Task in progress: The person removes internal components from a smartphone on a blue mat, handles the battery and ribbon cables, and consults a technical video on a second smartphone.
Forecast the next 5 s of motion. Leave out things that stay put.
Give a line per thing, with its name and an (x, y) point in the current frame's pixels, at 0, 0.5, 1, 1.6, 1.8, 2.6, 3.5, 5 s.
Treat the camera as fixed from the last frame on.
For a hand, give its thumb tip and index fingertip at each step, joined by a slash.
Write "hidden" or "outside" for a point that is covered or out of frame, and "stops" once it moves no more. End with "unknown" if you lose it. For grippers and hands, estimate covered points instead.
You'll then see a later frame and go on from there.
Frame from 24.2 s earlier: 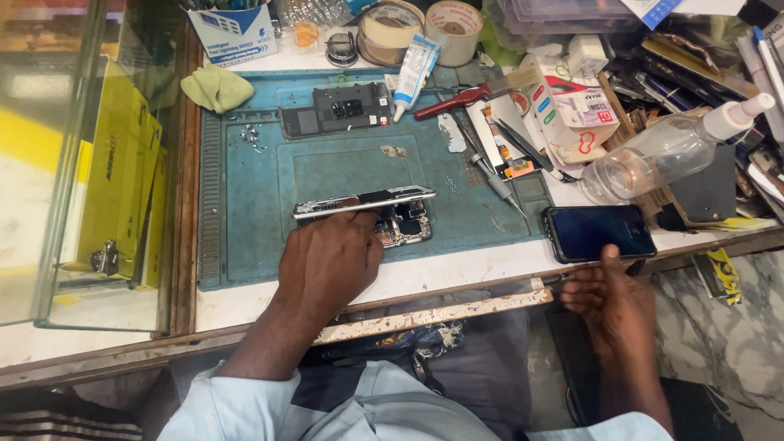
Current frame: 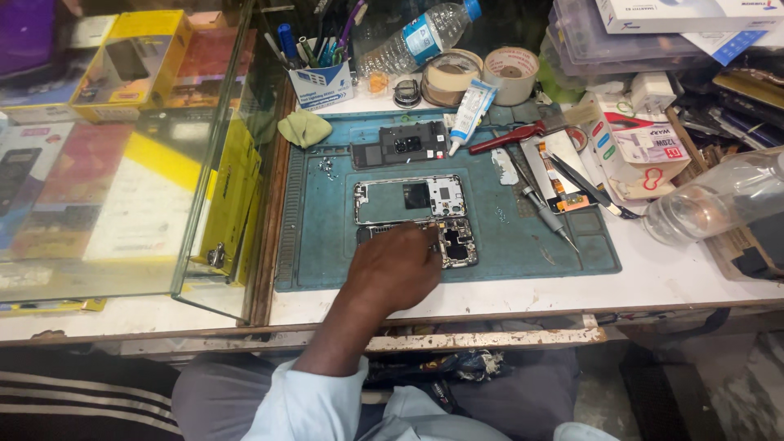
left hand: (431, 254)/(431, 245) (421, 258)/(429, 232) (422, 263)/(430, 235) (418, 264)/(426, 232) (425, 266)/(432, 234) (413, 269)/(424, 231) (419, 268)/(429, 237) (423, 271)/(430, 239)

